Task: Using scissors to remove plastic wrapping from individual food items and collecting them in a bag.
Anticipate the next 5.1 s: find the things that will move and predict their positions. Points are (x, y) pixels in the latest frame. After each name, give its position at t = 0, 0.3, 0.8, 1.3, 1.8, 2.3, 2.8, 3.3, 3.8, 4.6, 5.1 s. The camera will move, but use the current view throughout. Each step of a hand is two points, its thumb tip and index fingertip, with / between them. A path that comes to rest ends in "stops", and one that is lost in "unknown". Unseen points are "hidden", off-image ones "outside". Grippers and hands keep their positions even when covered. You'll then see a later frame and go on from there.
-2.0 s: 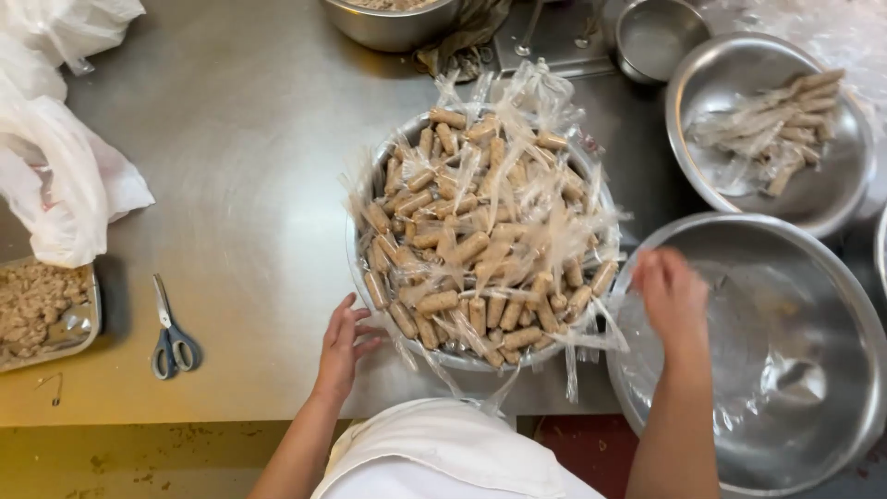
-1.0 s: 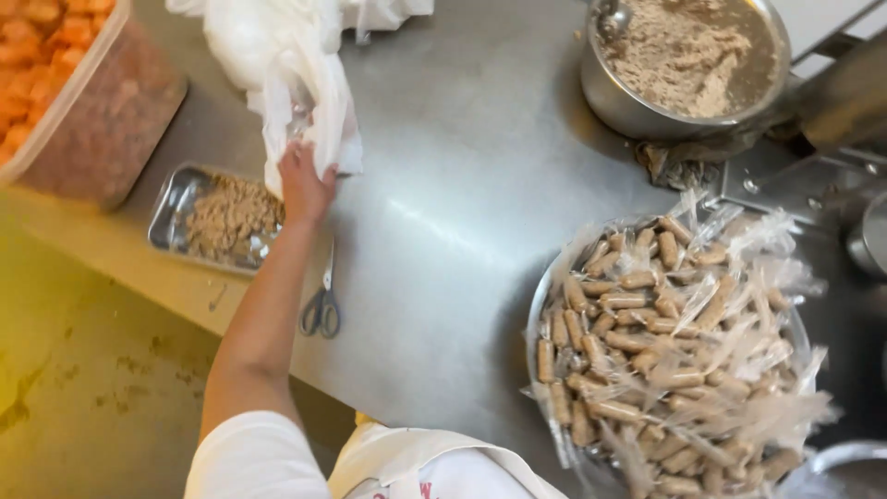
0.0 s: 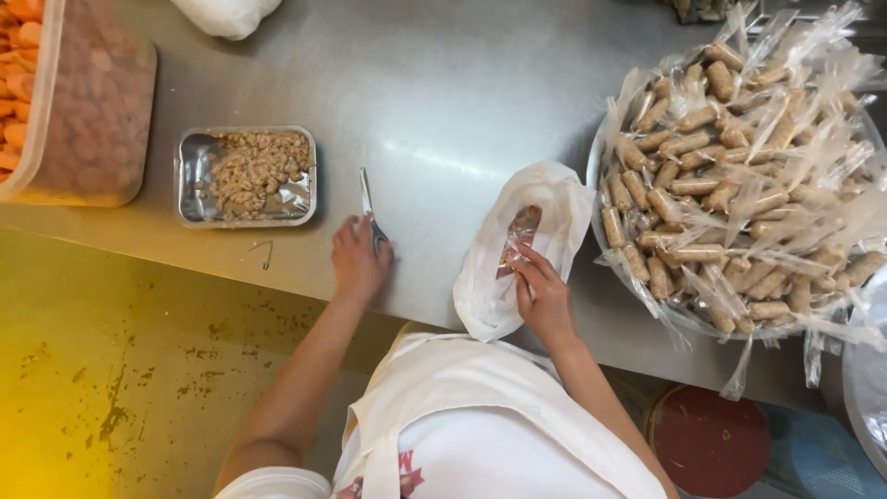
white plastic bag: (521, 247) (520, 252) (516, 248) (521, 249) (532, 240) (488, 240) (487, 237) (503, 214) (500, 222) (500, 215) (500, 215)
small metal tray of meat bits: (247, 176) (247, 176) (244, 138) (237, 117) stops
handful of plastic-wrapped sausages: hidden hidden hidden hidden hidden hidden hidden hidden hidden (806, 305) (827, 265)
left hand: (388, 245)/(368, 217) (328, 250)/(307, 237) (242, 187)/(211, 176) (267, 213)/(250, 197) (489, 220)/(493, 218) (412, 207)/(402, 199) (520, 188)/(526, 171) (490, 202)/(510, 189) (494, 211)/(498, 197) (363, 249)/(352, 237) (372, 262)/(359, 245)
right hand: (519, 273)/(509, 263) (539, 295)/(532, 288) (534, 299)/(525, 290) (524, 287)/(561, 278) (565, 283)/(560, 268) (569, 291)/(601, 275) (460, 319)/(457, 318) (498, 255)/(501, 225) (521, 240)/(532, 206) (790, 331)/(788, 296) (801, 256)/(828, 254)

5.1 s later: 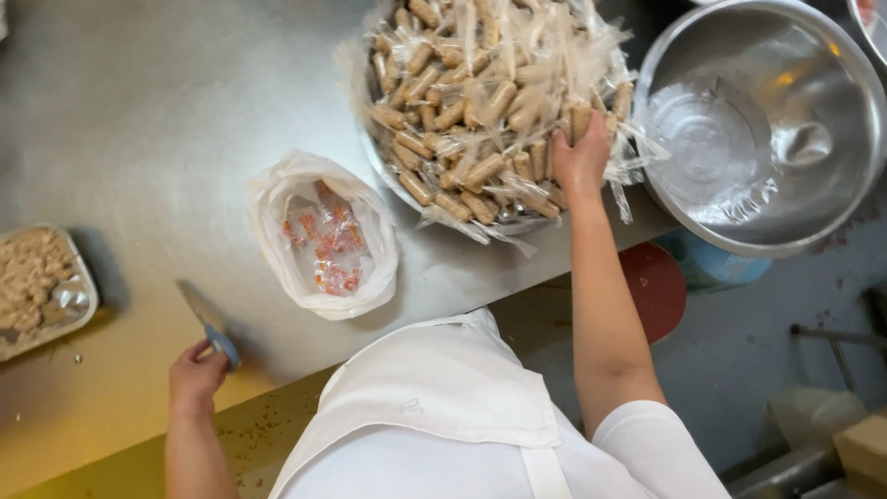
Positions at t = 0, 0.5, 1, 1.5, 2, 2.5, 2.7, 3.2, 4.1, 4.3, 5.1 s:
grey-handled scissors: (212, 330) (164, 302) (191, 330) (187, 328) (209, 329) (189, 332) (196, 319) (206, 295) (246, 304) (299, 306) (304, 316)
handful of plastic-wrapped sausages: (581, 125) (597, 117) (641, 141) (587, 153) (591, 135) (589, 141) (589, 147) (615, 131) (755, 30) (634, 42) (343, 234)
left hand: (228, 352)/(211, 343) (188, 340)/(203, 308) (192, 347)/(183, 348) (202, 349)/(180, 354) (220, 357)/(201, 355) (213, 351)/(199, 344) (228, 327)/(215, 328) (239, 301)/(221, 292) (272, 305)/(262, 301) (323, 315)/(316, 303) (313, 341)/(308, 334)
right hand: (560, 128)/(576, 115) (582, 112)/(597, 87) (614, 137)/(622, 134) (574, 168)/(588, 156) (577, 145)/(588, 130) (574, 155)/(580, 138) (577, 154)/(585, 138) (589, 144)/(593, 145) (779, 17)/outside (644, 25)/outside (339, 269)/(339, 236)

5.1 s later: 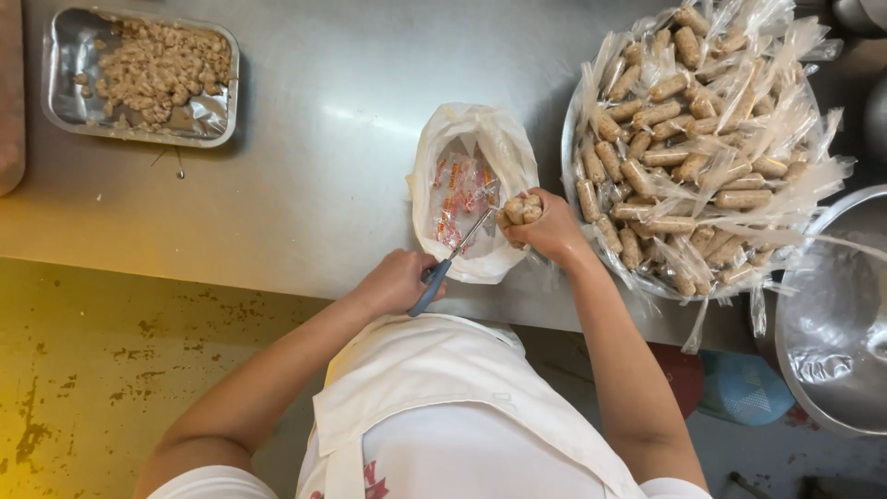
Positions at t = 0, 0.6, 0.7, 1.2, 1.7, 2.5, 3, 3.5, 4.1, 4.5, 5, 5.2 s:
grey-handled scissors: (446, 262) (441, 262) (439, 267) (446, 255) (452, 263) (449, 262) (491, 282) (486, 268) (478, 269) (475, 262) stops
handful of plastic-wrapped sausages: (521, 209) (507, 215) (509, 213) (506, 201) (500, 204) (504, 220) (585, 170) (569, 178) (538, 187) (533, 193) (536, 197) (539, 200)
left hand: (448, 291)/(436, 279) (442, 290)/(433, 287) (438, 297)/(430, 292) (449, 287)/(443, 293) (453, 293)/(446, 296) (453, 291)/(443, 291) (490, 319)/(492, 330) (490, 296)/(489, 309) (483, 297)/(482, 309) (477, 289)/(474, 301) (475, 281)/(476, 292) (477, 291)/(477, 303)
right hand: (500, 239)/(512, 208) (515, 236)/(515, 216) (521, 227)/(522, 214) (528, 203)/(528, 199) (518, 210)/(519, 203) (515, 213)/(512, 206) (582, 164)/(585, 146) (563, 172)/(571, 153) (529, 187)/(545, 165) (522, 194)/(540, 174) (529, 192)/(535, 181) (534, 194)/(539, 187)

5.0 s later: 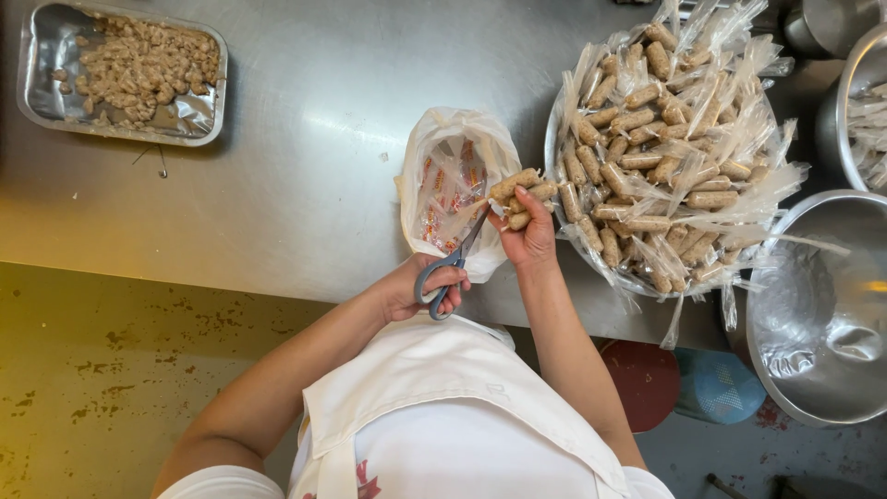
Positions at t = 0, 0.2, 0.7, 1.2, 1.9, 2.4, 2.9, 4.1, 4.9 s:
grey-handled scissors: (459, 254) (460, 259) (450, 255) (455, 239) (490, 248) (471, 250) (477, 235) (496, 263) (462, 271)
handful of plastic-wrapped sausages: (521, 197) (524, 199) (536, 213) (820, 270) (809, 267) stops
handful of plastic-wrapped sausages: hidden hidden hidden hidden (780, 249) (755, 230) (715, 228) (622, 196) (536, 218)
left hand: (465, 274)/(466, 286) (467, 283)/(468, 295) (455, 275)/(455, 286) (466, 256)/(465, 266) (502, 268)/(500, 274) (484, 266)/(481, 274) (489, 258)/(485, 265) (499, 297)/(492, 277) (453, 306)/(442, 294)
right hand: (516, 190)/(520, 181) (520, 192)/(524, 185) (537, 208)/(547, 200) (859, 270)/outside (772, 238)/(784, 226) (727, 225)/(741, 219) (686, 234)/(714, 237) (602, 222)/(626, 181) (530, 244)/(526, 200)

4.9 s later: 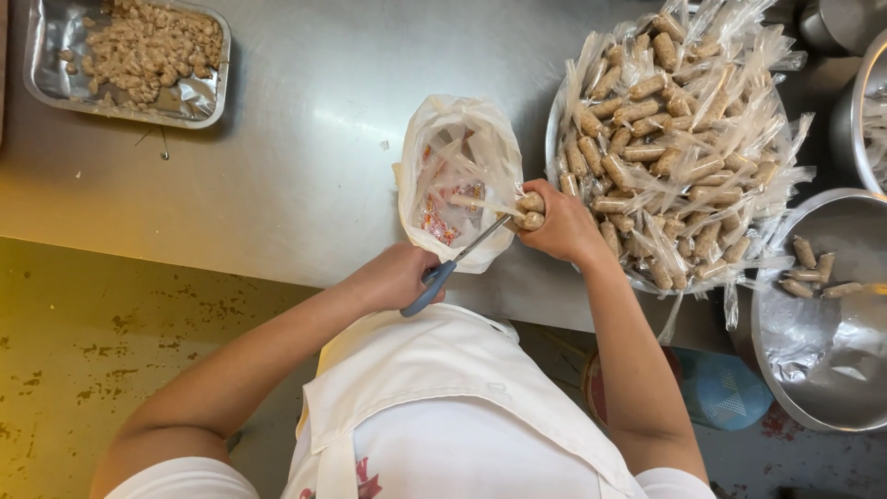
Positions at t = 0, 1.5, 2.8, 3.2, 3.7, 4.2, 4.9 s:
grey-handled scissors: (452, 263) (434, 271) (479, 265) (476, 268) (479, 262) (478, 273) (477, 265)
handful of plastic-wrapped sausages: (528, 211) (498, 229) (553, 179) (553, 185) (547, 184) (556, 187) (548, 190)
left hand: (442, 298)/(432, 286) (432, 302)/(428, 298) (485, 300)/(484, 312) (481, 296)/(479, 308) (486, 290)/(486, 301) (480, 306)/(480, 319) (481, 295)/(485, 307)
right hand: (521, 237)/(518, 193) (500, 247)/(487, 210) (551, 179)/(556, 154) (564, 190)/(558, 153) (564, 197)/(560, 148) (569, 204)/(567, 157) (561, 203)/(561, 159)

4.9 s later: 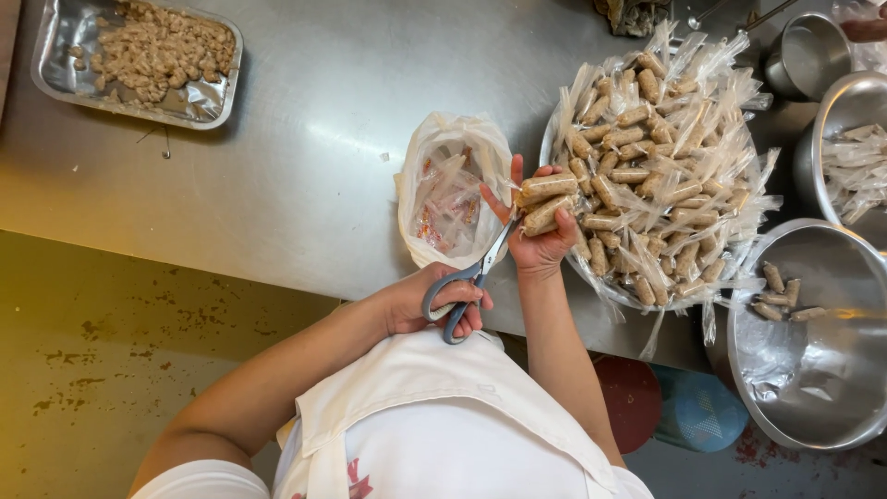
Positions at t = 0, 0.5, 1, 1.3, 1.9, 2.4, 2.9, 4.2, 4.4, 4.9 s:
grey-handled scissors: (480, 268) (472, 255) (452, 254) (443, 250) (437, 238) (483, 243) (502, 243) (509, 250) (523, 235) (701, 233)
handful of plastic-wrapped sausages: (547, 201) (541, 202) (525, 203) (511, 209) (788, 290) (857, 276) stops
handful of plastic-wrapped sausages: hidden hidden hidden hidden hidden (718, 280) (756, 191) (717, 244) (752, 258) (730, 236)
left hand: (482, 296)/(485, 308) (474, 280)/(480, 297) (459, 274)/(460, 289) (446, 275)/(446, 288) (444, 255)/(441, 267) (489, 262)/(487, 272) (510, 263)/(509, 273) (521, 267)/(513, 272) (537, 261)/(529, 251) (696, 263)/(706, 224)
right hand: (559, 212)/(560, 172) (547, 205)/(554, 172) (526, 205)/(533, 179) (507, 208)/(518, 185) (805, 279)/(803, 285) (704, 294)/(699, 278) (749, 189)/(771, 193) (698, 254)/(720, 245) (738, 252)/(760, 261) (724, 226)/(744, 213)

